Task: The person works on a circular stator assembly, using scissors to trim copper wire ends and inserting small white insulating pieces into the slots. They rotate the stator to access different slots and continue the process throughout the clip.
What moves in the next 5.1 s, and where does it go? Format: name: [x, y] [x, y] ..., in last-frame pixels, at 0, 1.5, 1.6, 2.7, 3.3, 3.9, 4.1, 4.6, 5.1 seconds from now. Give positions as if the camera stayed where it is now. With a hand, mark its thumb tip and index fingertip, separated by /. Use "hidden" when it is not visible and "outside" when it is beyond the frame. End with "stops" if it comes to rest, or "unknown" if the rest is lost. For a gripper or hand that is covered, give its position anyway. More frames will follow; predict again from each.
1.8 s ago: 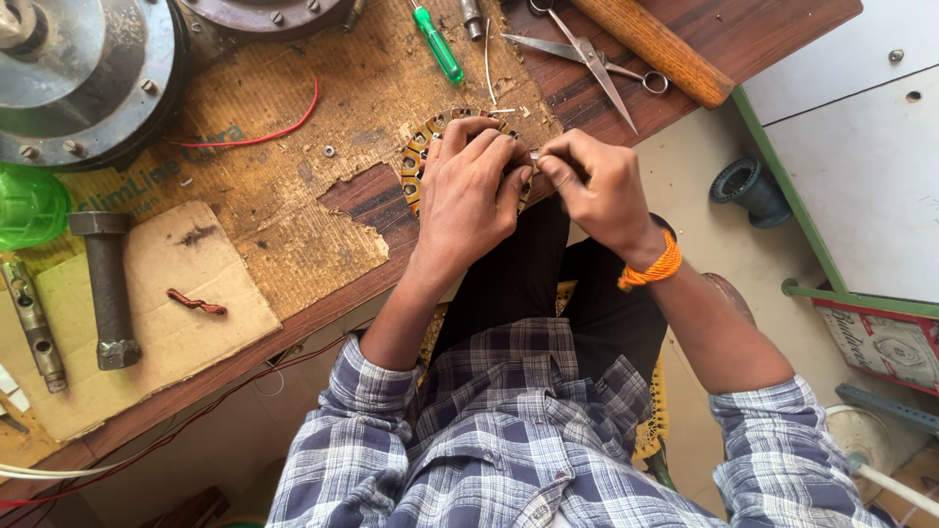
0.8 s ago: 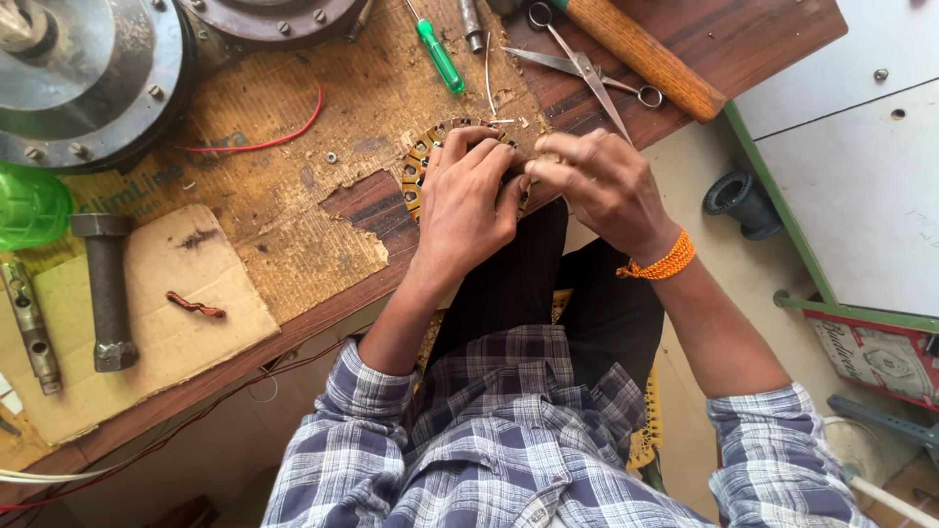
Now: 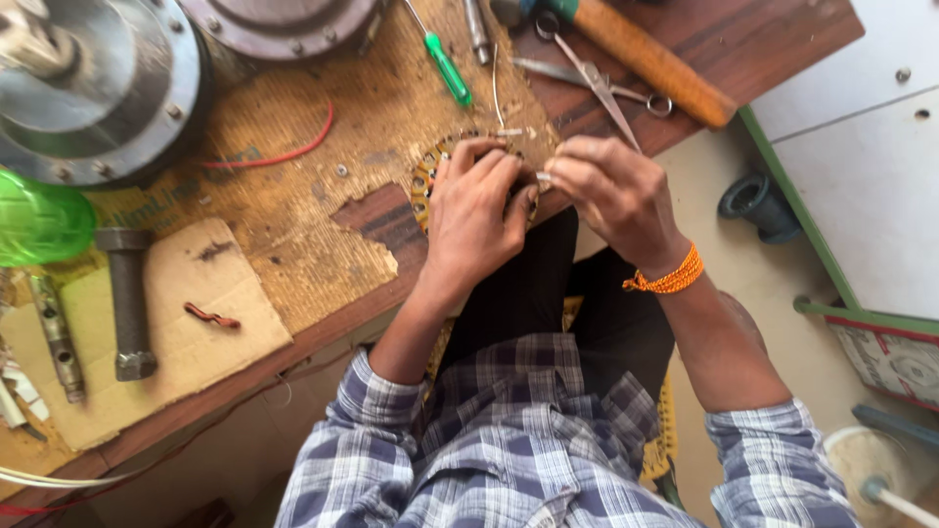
left hand: [530, 194]/[523, 182] [525, 187]/[517, 171] [525, 188]/[518, 172] [523, 202]/[519, 188] [518, 202]/[516, 185] [522, 215]/[520, 206] [522, 212]/[521, 201] [528, 205]/[525, 192] [527, 203]/[525, 194]
right hand: [558, 177]/[553, 165] [539, 178]/[537, 162] [539, 180]/[537, 164] [540, 192]/[543, 183] [536, 197]/[534, 194] [541, 193]/[543, 203] [570, 179]/[557, 164] [538, 195]/[543, 185] [547, 189]/[555, 166]

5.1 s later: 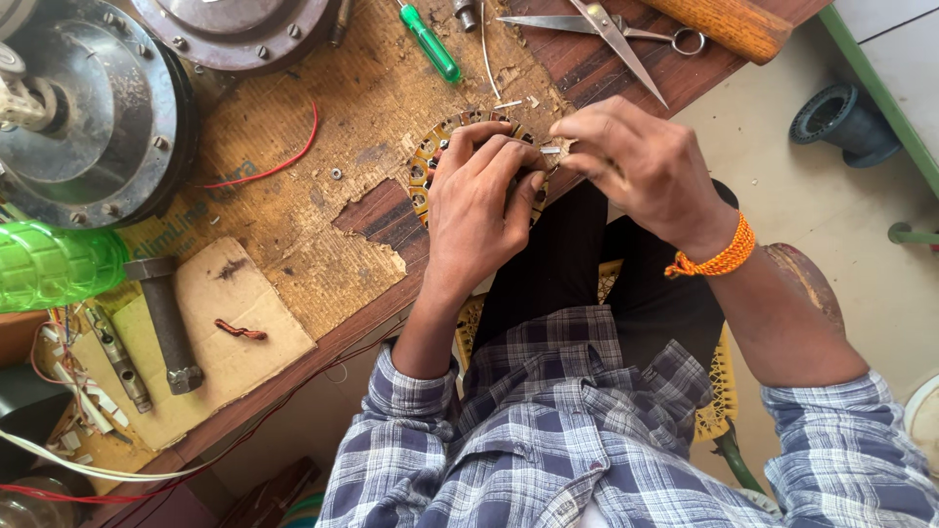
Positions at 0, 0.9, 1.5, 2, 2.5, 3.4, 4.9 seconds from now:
steel scissors: [602, 23] [602, 23] [602, 23] [644, 75] [730, 212] [567, 223] [570, 225]
right hand: [558, 160]/[566, 131] [576, 158]/[558, 165] [613, 98]/[617, 113] [692, 110]/[688, 49] [717, 232]/[711, 192] [569, 249]/[565, 203] [576, 252]/[573, 201]

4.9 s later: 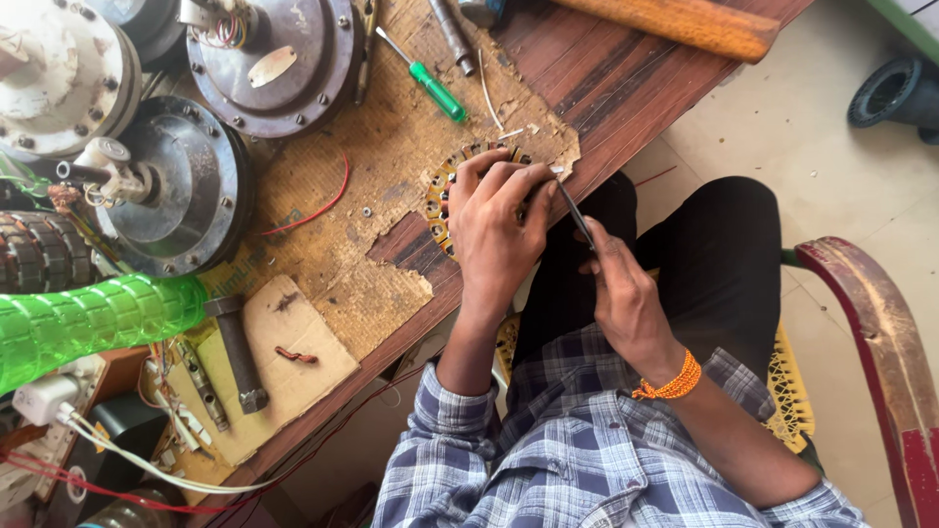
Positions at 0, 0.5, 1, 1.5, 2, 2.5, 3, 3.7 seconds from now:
round stator with copper windings: [487, 202] [485, 201] [487, 205] [474, 207] [445, 190] [452, 194] [575, 265] [672, 284]
steel scissors: [588, 238] [594, 257] [665, 136] [614, 45] stops
left hand: [551, 184]/[545, 174] [553, 192]/[552, 177] [470, 217]/[458, 195] [471, 239]/[399, 178] [505, 226]/[395, 132] [456, 252]/[371, 134] [529, 337]/[560, 177] [701, 367]/[683, 259]
right hand: [602, 264]/[590, 215] [601, 264]/[593, 225] [678, 100]/[665, 64] [774, 205]/[768, 202] [732, 245]/[730, 224] [731, 246]/[725, 214] [717, 266]/[682, 193] [772, 310]/[674, 194]

